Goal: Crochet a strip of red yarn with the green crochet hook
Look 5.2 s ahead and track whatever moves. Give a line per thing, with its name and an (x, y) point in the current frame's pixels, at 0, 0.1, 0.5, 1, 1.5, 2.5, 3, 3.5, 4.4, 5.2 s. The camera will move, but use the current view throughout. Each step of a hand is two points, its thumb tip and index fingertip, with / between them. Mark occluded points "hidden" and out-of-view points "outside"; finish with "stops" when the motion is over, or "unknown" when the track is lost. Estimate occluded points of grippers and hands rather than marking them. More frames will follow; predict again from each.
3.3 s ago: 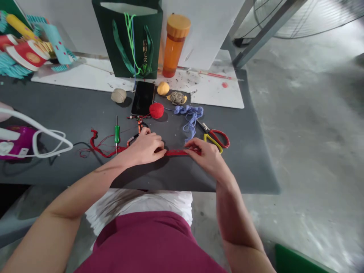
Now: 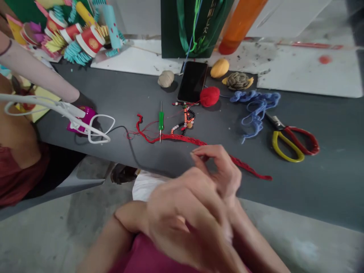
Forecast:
green crochet hook: (161, 121) (161, 121) (162, 120) (157, 120) (181, 132) (246, 99) (259, 102) (229, 116) (225, 123) (229, 122)
red crocheted yarn strip: (196, 142) (196, 142) (200, 144) (202, 145) (222, 155) (200, 149) (207, 153) (197, 140) (202, 134) (203, 128)
right hand: (195, 154)/(193, 159) (179, 148)/(176, 153) (161, 129)/(163, 128) (166, 127)/(162, 128) (176, 147)/(181, 142) (232, 99)/(230, 104) (248, 92)/(235, 97) (211, 110)/(202, 117) (201, 118)/(205, 120) (207, 117)/(211, 119)

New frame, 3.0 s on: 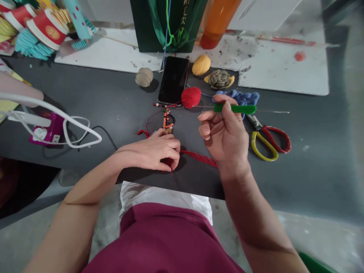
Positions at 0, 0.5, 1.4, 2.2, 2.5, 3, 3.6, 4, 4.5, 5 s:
green crochet hook: (235, 109) (206, 124) (201, 131) (205, 130) (205, 130) (204, 131) (201, 132) (220, 139) (204, 141) (197, 134)
red crocheted yarn strip: (191, 155) (179, 144) (184, 137) (185, 131) (185, 129) (185, 129) (183, 130) (179, 150) stops
left hand: (172, 171)/(169, 172) (178, 122)/(169, 122) (187, 127)/(186, 119) (173, 126)/(174, 124) (181, 127)/(174, 128) (181, 120)/(181, 117) (178, 118)/(181, 118) (178, 113)/(178, 115) (179, 117)/(180, 117) (183, 122)/(183, 123)
right hand: (224, 98)/(212, 101) (187, 118)/(180, 124) (179, 125)/(184, 127) (185, 125)/(189, 125) (185, 125)/(189, 125) (184, 127)/(188, 126) (181, 127)/(184, 127) (205, 127)/(191, 121) (190, 133)/(178, 131) (182, 127)/(183, 124)

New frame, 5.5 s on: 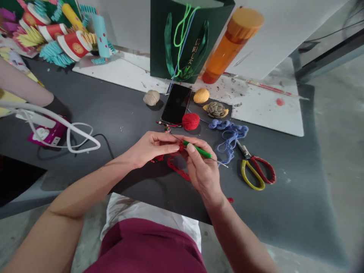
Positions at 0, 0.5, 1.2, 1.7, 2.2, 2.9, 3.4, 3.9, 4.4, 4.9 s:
green crochet hook: (197, 150) (199, 149) (205, 209) (199, 252) outside outside outside outside (224, 210) (225, 220)
red crocheted yarn strip: (175, 165) (184, 160) (188, 218) (177, 269) outside outside outside outside (193, 221) (190, 228)
left hand: (185, 149)/(186, 145) (185, 149)/(186, 142) (176, 195)/(169, 182) (157, 251)/(153, 229) outside/(161, 264) outside/(151, 269) outside/(152, 247) (124, 256)/(118, 241) (117, 189)/(115, 182) (109, 180)/(114, 172)
right hand: (187, 145)/(184, 142) (190, 143)/(184, 141) (195, 211)/(185, 192) (191, 259)/(181, 224) outside/(178, 270) outside outside/(187, 266) outside/(232, 266) (213, 210)/(212, 197) (214, 221)/(211, 204)

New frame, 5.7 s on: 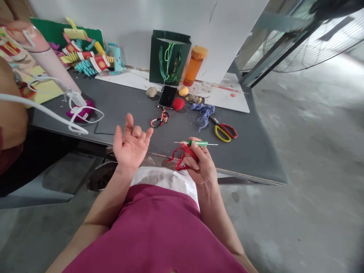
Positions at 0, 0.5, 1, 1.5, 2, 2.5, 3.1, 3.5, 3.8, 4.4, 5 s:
green crochet hook: (198, 144) (197, 149) (195, 149) (192, 160) (197, 152) (196, 149) (201, 147) (202, 146) (201, 146) (201, 148) (201, 150)
red crocheted yarn strip: (183, 156) (181, 158) (178, 161) stops
left hand: (117, 122)/(135, 124) (179, 156)/(174, 126) (174, 155)/(175, 134) (178, 153)/(163, 122) (177, 157)/(170, 126) (172, 156)/(170, 130) (170, 157)/(168, 131) (170, 156)/(168, 132) (170, 156)/(168, 132) (169, 156)/(167, 132) (167, 159)/(167, 135)
right hand: (193, 142)/(190, 140) (189, 147)/(188, 144) (187, 148)/(186, 146) (178, 154)/(179, 153) (188, 148)/(188, 150) (188, 147)/(187, 148) (193, 145)/(192, 148) (195, 144)/(192, 148) (195, 144)/(193, 148) (192, 147)/(191, 150) (189, 150)/(188, 152)

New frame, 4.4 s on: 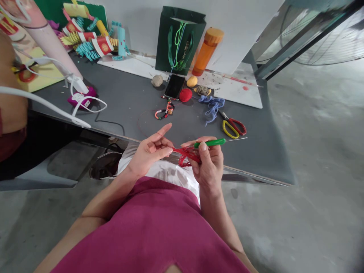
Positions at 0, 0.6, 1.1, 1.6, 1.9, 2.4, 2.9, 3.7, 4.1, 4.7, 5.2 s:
green crochet hook: (210, 143) (209, 145) (209, 147) (207, 148) (204, 152) (195, 168) (195, 160) (207, 165) (189, 172) (191, 161) (190, 157)
red crocheted yarn strip: (185, 155) (185, 156) (184, 156) (184, 156) (183, 157) (171, 148) (178, 159) (181, 162) (170, 163) (172, 168) (171, 169)
left hand: (174, 150)/(173, 124) (172, 153)/(172, 127) (171, 151)/(171, 126) (170, 152)/(171, 127) (170, 152)/(170, 126) (170, 146)/(166, 122) (176, 152)/(178, 133) (173, 150)/(167, 119) (174, 149)/(162, 118) (173, 148)/(161, 117) (173, 147)/(157, 116)
right hand: (201, 141)/(199, 145) (197, 144)/(195, 146) (195, 145)/(194, 147) (193, 146)/(191, 149) (189, 150)/(187, 151) (179, 158)/(172, 154) (181, 155)/(180, 154) (191, 161)/(190, 156) (177, 162)/(174, 157) (183, 157)/(182, 153) (179, 153)/(181, 147)

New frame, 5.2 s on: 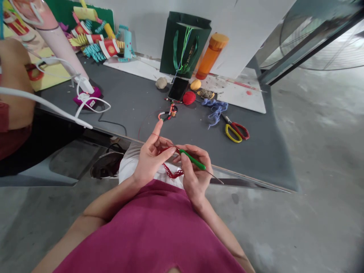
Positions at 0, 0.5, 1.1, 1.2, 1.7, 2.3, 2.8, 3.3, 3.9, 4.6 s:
green crochet hook: (193, 159) (196, 157) (201, 156) (206, 156) (209, 151) (196, 167) (212, 156) (202, 154) (199, 162) (198, 153)
red crocheted yarn strip: (173, 171) (173, 171) (180, 163) (182, 162) (182, 162) (175, 167) (182, 165) (178, 164) (175, 169) (181, 166)
left hand: (177, 148)/(161, 117) (178, 151)/(167, 120) (178, 151)/(174, 125) (177, 152)/(174, 126) (179, 155)/(179, 131) (180, 153)/(174, 126) (178, 153)/(178, 132) (181, 157)/(182, 136) (180, 154)/(179, 134) (183, 160)/(184, 140)
right hand: (182, 155)/(185, 149) (184, 154)/(183, 153) (191, 152)/(187, 152) (196, 153)/(193, 152) (200, 150)/(195, 150) (182, 161)/(183, 157) (199, 153)/(198, 152) (195, 150)/(191, 151) (186, 157)/(185, 155) (192, 150)/(187, 151)

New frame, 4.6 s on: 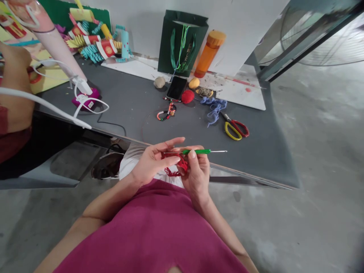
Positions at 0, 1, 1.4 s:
left hand: (181, 159)/(182, 140) (175, 151)/(174, 132) (179, 154)/(175, 128)
right hand: (191, 149)/(186, 150) (188, 149)/(187, 148) (184, 152)/(183, 151)

